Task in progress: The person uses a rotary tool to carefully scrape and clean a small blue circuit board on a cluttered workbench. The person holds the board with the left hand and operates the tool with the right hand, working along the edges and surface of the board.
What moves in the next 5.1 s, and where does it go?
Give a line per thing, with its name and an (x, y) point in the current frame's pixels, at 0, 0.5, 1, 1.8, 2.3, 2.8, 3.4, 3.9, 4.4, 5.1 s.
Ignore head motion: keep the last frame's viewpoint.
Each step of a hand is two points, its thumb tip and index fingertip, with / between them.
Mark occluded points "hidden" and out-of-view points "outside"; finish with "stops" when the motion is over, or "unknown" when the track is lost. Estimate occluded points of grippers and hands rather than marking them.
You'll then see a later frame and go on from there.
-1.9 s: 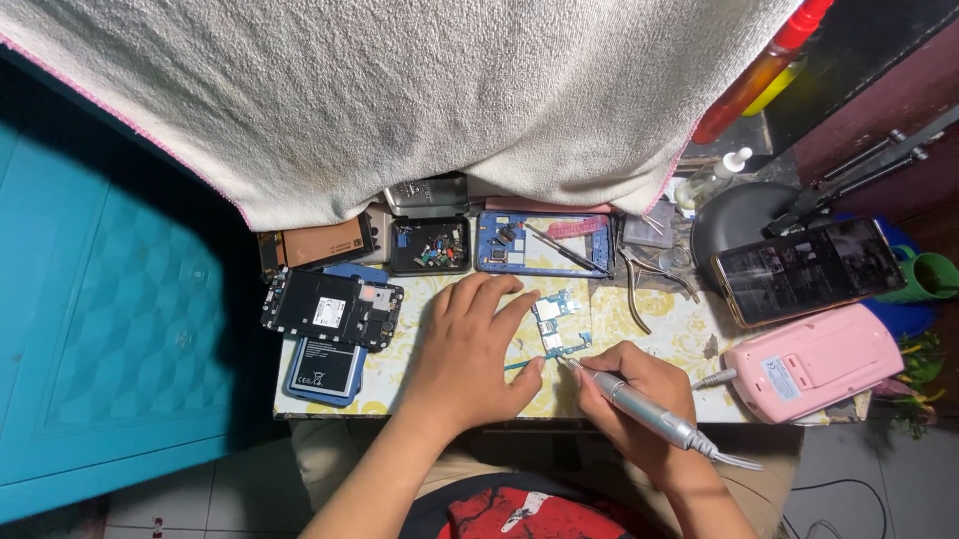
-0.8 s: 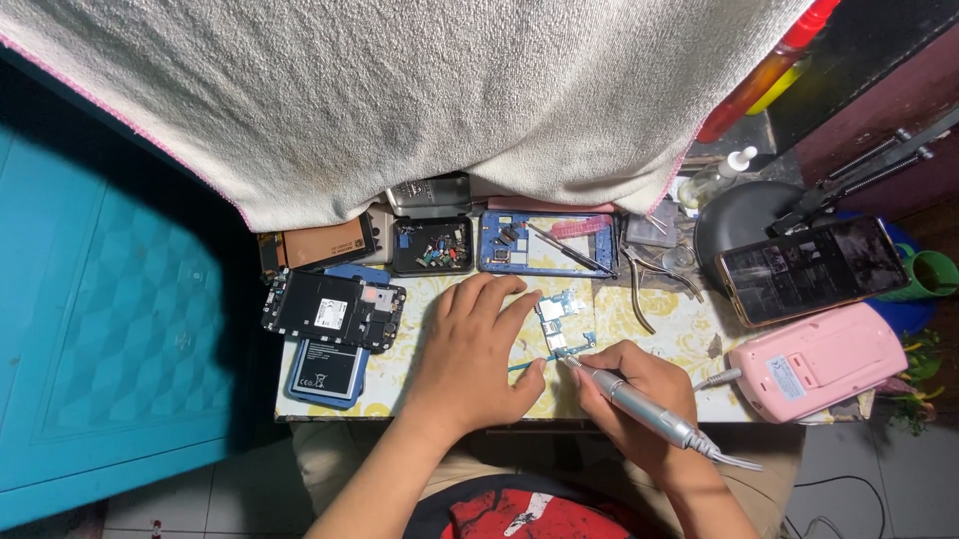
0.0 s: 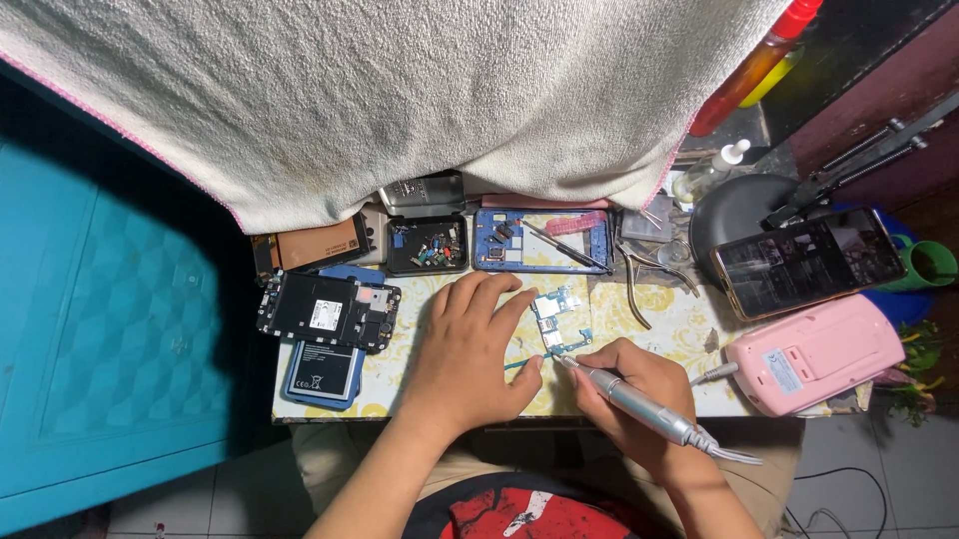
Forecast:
silver rotary tool handpiece: (643, 406) (647, 405) (651, 406) (646, 408) (643, 409) (643, 406) (646, 409) (644, 409) (644, 410) (630, 420)
left hand: (537, 362)/(532, 293) (537, 362)/(532, 293) (538, 361)/(533, 296) (537, 361)/(532, 294) (540, 361)/(534, 294) (541, 359)/(536, 292) (541, 360)/(533, 293) (542, 360)/(534, 295) (506, 371)/(503, 326) (547, 409)/(523, 353)

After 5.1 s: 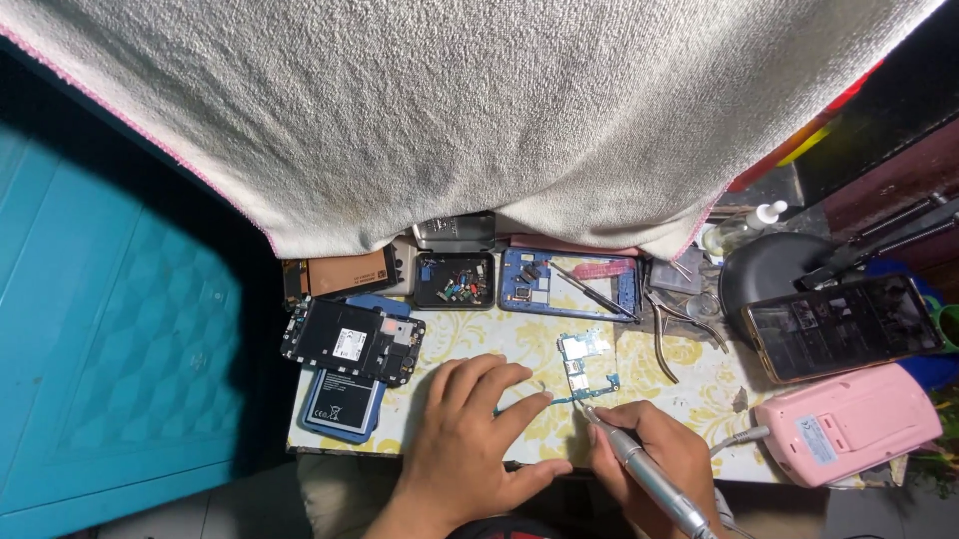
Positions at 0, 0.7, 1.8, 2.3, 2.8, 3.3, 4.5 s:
silver rotary tool handpiece: (652, 478) (656, 477) (651, 476) (648, 476) (648, 476) (648, 476) (632, 482)
left hand: (571, 463)/(546, 401) (572, 476)/(545, 411) (575, 473)/(545, 408) (574, 469)/(546, 407) (572, 468)/(548, 407) (582, 482)/(536, 414) (500, 414)/(500, 380)

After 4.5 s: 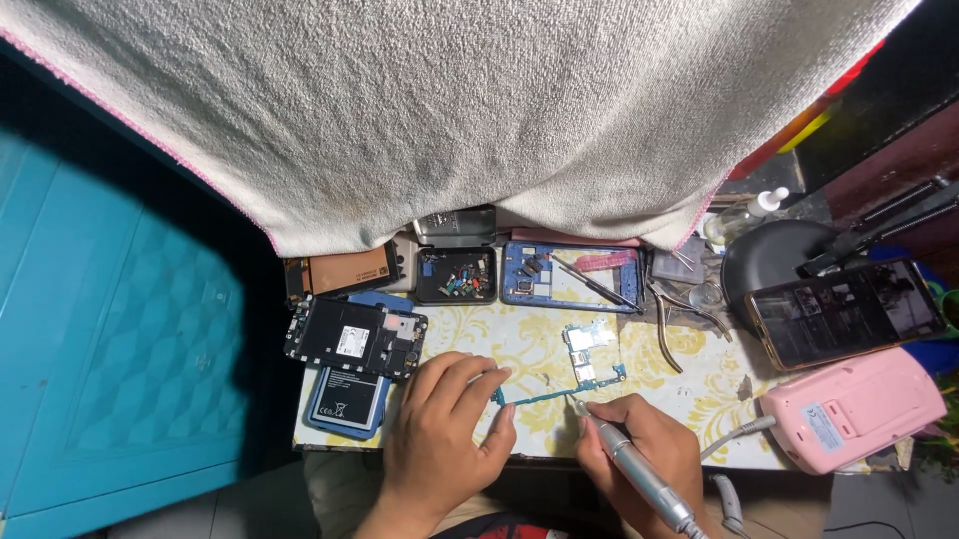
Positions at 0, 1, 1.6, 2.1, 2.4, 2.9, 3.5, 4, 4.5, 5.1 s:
silver rotary tool handpiece: (638, 472) (633, 477) (629, 480) (632, 484) (630, 483) (626, 483) (622, 488) stops

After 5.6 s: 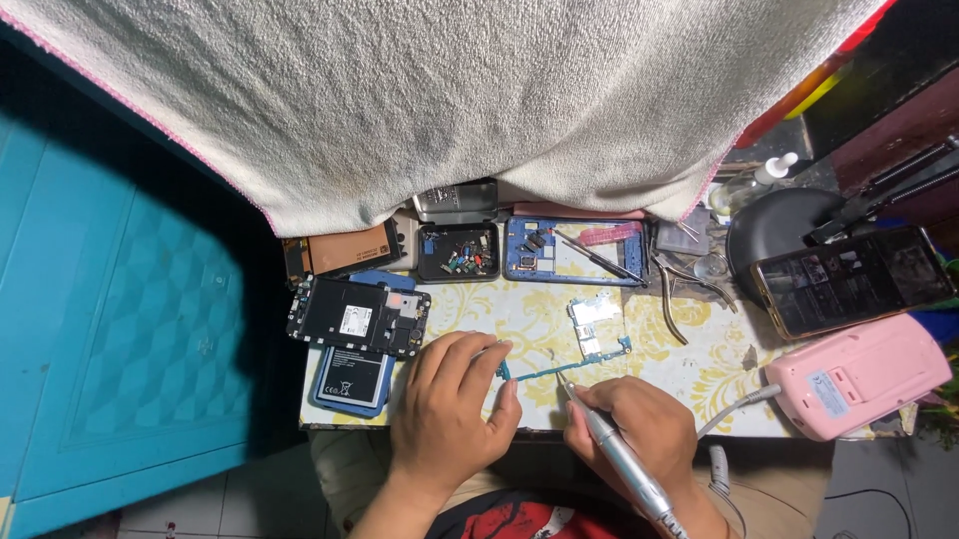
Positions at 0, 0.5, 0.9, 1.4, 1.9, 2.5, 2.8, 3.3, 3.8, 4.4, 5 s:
right hand: (572, 401)/(585, 403) (575, 400)/(589, 400) (574, 402)/(586, 399) (568, 403)/(582, 405) (569, 400)/(583, 401) (568, 403)/(581, 402) (565, 404)/(572, 400) (563, 403)/(566, 396) (559, 403)/(551, 404) stops

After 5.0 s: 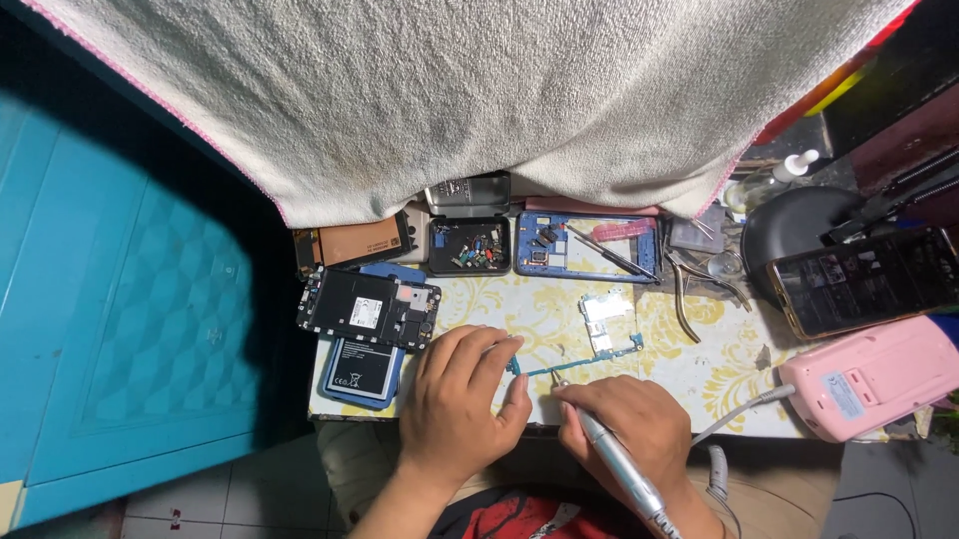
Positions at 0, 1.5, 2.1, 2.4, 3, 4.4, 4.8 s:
left hand: (519, 376)/(518, 343) (524, 372)/(508, 328) stops

